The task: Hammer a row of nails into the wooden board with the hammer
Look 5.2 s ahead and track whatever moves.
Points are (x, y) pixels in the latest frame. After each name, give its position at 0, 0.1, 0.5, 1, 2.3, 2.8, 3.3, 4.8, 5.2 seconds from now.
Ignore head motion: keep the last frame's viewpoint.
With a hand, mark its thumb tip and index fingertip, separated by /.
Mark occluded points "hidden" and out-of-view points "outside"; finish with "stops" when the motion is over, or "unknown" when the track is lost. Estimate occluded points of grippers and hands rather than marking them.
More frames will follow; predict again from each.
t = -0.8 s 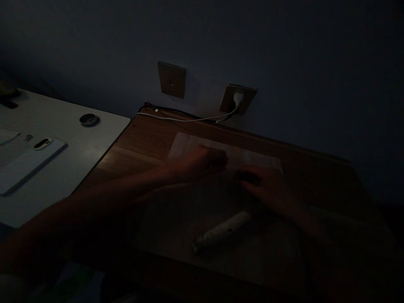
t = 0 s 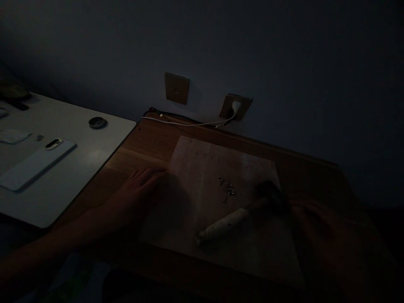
mallet hammer with black head and white grip: (242, 213) (242, 213) (242, 213) (242, 213) (242, 213) (259, 246) (311, 244) (300, 239) (300, 233)
light wooden board: (221, 205) (220, 206) (217, 205) (155, 194) (220, 218) stops
left hand: (159, 191)/(169, 178) (152, 195)/(160, 182) (155, 204)/(160, 189) (88, 176)/(85, 173) (158, 201)/(167, 196) (217, 205)/(221, 202) (247, 197)/(242, 199) (257, 178)/(264, 178) (257, 180)/(266, 174)
right hand: (295, 206)/(285, 203) (297, 217)/(291, 214) (287, 231)/(282, 226) (218, 218)/(216, 210) (289, 242)/(291, 234) (258, 228)/(253, 227) (293, 224)/(306, 216) (287, 207)/(282, 207) (289, 203)/(281, 204)

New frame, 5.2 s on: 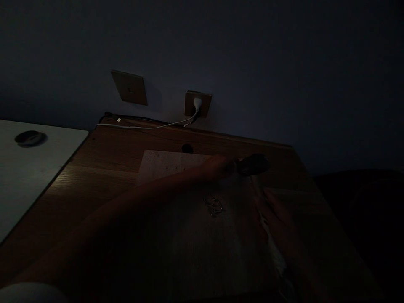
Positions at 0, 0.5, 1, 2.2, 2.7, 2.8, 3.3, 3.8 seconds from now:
mallet hammer with black head and white grip: (264, 221) (261, 224) (269, 230) (262, 226) (252, 218) (250, 217) (258, 229) (258, 225)
left hand: (229, 174)/(236, 167) (230, 176)/(238, 164) (215, 195)/(219, 196) (219, 172)/(225, 173) (219, 172)/(230, 161) (219, 171)/(229, 161) (206, 201)/(211, 207) (211, 172)/(215, 173)
right hand: (254, 193)/(250, 195) (248, 196)/(247, 191) (257, 204)/(255, 204) (251, 201)/(251, 198) unknown

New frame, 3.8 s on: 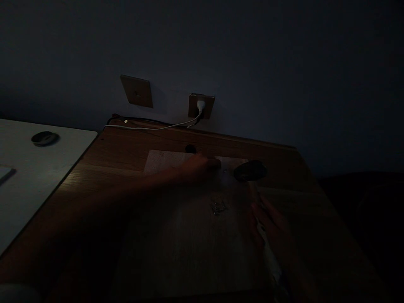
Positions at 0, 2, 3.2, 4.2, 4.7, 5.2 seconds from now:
mallet hammer with black head and white grip: (260, 223) (263, 227) (237, 216) (249, 221) (243, 222) (237, 220)
left hand: (214, 171)/(218, 172) (225, 206)/(227, 210) (203, 169)/(211, 161) (218, 207)/(217, 209) (194, 167)/(200, 167) (193, 167)/(199, 168)
right hand: (249, 200)/(247, 204) (250, 200)/(251, 203) (223, 193)/(224, 198) (236, 197)/(239, 203) (232, 198)/(232, 205) (224, 197)/(225, 203)

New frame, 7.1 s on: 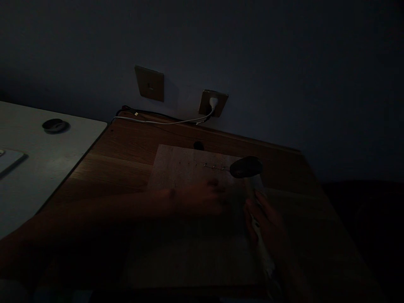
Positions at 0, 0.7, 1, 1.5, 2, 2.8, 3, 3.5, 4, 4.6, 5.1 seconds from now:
mallet hammer with black head and white grip: (255, 222) (239, 214) (237, 213) (234, 214) (223, 208) (260, 220) (260, 221) (242, 216) (216, 207) (243, 214) (256, 223)
left hand: (220, 204)/(223, 207) (194, 163)/(199, 164) (193, 164)/(199, 164) (195, 164)/(199, 166) (194, 165)/(203, 155) (217, 221)/(214, 220) (211, 205)/(213, 207) (187, 163)/(191, 164) (186, 162)/(195, 153) (202, 186)/(208, 186) (227, 229)/(224, 224)
right hand: (244, 197)/(244, 201) (227, 190)/(227, 198) (225, 191)/(226, 200) (221, 190)/(221, 196) (208, 187)/(207, 186) (248, 194)/(250, 204) (248, 195)/(249, 206) (231, 192)/(232, 199) (201, 188)/(199, 180) (230, 190)/(231, 198) (246, 199)/(245, 205)

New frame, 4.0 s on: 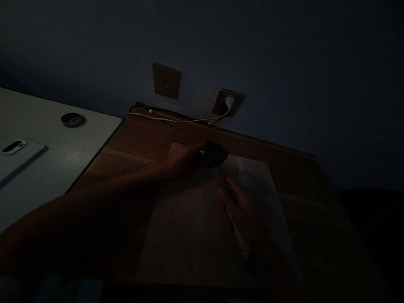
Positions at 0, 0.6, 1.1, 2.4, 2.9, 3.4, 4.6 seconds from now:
mallet hammer with black head and white grip: (230, 209) (259, 218) (268, 227) (250, 217) (248, 217) (231, 212) (238, 218)
left hand: (198, 162)/(208, 153) (216, 187)/(221, 187) (239, 231)/(235, 226) (191, 162)/(197, 164) (190, 160)/(195, 161) (191, 161)/(195, 161) (189, 162)/(196, 153)
right hand: (216, 189)/(212, 180) (247, 193)/(245, 200) (263, 203)/(259, 208) (237, 194)/(238, 198) (234, 193)/(234, 199) (215, 190)/(213, 190) (228, 197)/(243, 177)

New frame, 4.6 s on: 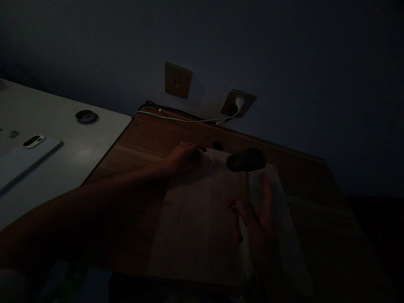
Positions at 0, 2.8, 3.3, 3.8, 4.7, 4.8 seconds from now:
mallet hammer with black head and white grip: (245, 219) (314, 224) (314, 224) (314, 224) (215, 200) (220, 201)
light wooden board: (224, 214) (313, 217) (248, 202) (236, 199) (218, 198) (218, 198)
left hand: (197, 162)/(204, 153) (277, 265)/(280, 245) (179, 226)/(209, 218) (165, 236)/(188, 219) (166, 236)/(188, 226) (175, 238)/(192, 230)
right hand: (238, 198)/(252, 178) (379, 257)/(376, 257) (331, 252)/(323, 246) unknown

